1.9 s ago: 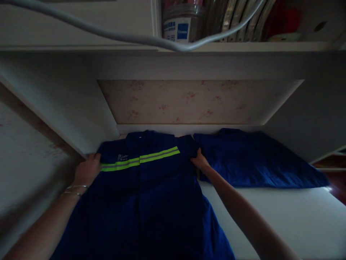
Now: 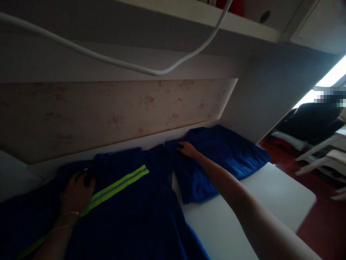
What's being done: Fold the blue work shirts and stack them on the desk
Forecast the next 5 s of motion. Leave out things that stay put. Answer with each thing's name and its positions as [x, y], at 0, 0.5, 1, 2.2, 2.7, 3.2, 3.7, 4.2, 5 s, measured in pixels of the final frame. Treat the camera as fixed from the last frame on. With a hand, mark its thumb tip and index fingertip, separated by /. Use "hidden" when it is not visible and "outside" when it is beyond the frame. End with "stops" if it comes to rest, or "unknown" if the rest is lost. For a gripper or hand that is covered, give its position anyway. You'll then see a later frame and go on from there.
royal blue work shirt with wide reflective stripe: [219, 160] [217, 165] [251, 225] [297, 253] [185, 258] outside [112, 234] stops
navy work shirt with thin stripe and chest logo: hidden hidden hidden [241, 160] [241, 160] [241, 160] [241, 160] [227, 158] [251, 186]
left hand: [93, 177]/[87, 174] [91, 182]/[87, 179] [194, 187]/[189, 178] [223, 219]/[211, 209] unknown
right hand: [177, 148]/[179, 143] [225, 165]/[221, 166] unknown

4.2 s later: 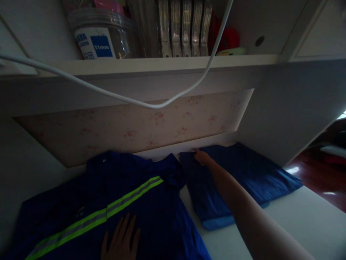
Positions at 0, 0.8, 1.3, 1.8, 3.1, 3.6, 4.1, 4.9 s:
navy work shirt with thin stripe and chest logo: [238, 181] [281, 225] outside outside outside [84, 183] stops
light blue work shirt with thin stripe: [221, 222] [221, 222] [221, 222] [221, 222] [221, 222] [240, 185] [245, 193] [281, 255]
left hand: [135, 236]/[138, 218] [144, 232]/[144, 221] [220, 215]/[213, 197] [206, 186]/[205, 188] [70, 221]/[71, 206] unknown

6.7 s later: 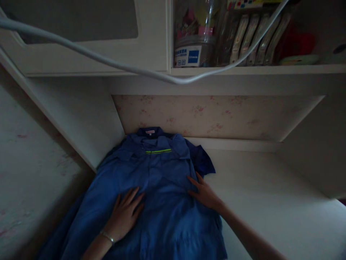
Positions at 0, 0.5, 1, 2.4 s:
light blue work shirt with thin stripe: [151, 202] [150, 220] [152, 199] [147, 216]
left hand: [140, 201]/[142, 189] outside/[151, 240] [133, 227]/[142, 219] [115, 161]/[116, 157]
right hand: [190, 190]/[188, 174] [211, 211]/[215, 220] [170, 158]/[175, 145] [217, 163]/[216, 158]

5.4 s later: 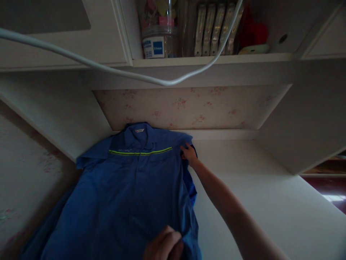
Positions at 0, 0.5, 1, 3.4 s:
light blue work shirt with thin stripe: [132, 202] [177, 218] [201, 223] [202, 214]
right hand: [181, 147]/[185, 142] [222, 145]/[227, 139] [259, 173]/[257, 168] [229, 166]/[226, 161]

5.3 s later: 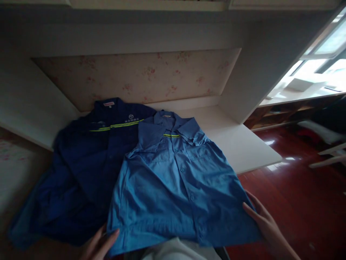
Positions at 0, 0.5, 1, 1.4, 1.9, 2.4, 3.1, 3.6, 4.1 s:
light blue work shirt with thin stripe: [178, 184] [182, 178] [187, 169] [179, 150] [177, 155] [178, 154] [178, 150] [185, 142] [191, 135]

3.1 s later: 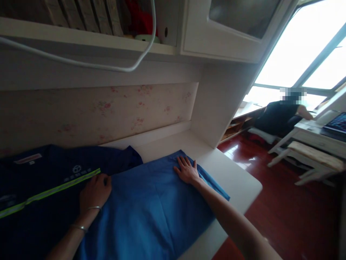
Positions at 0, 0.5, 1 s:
light blue work shirt with thin stripe: [154, 209] [163, 191] [168, 174]
left hand: [109, 177]/[108, 180] [134, 159]/[131, 161] [146, 149]/[143, 153]
right hand: [175, 166]/[178, 157] [184, 152]/[188, 146] [187, 142]/[190, 137]

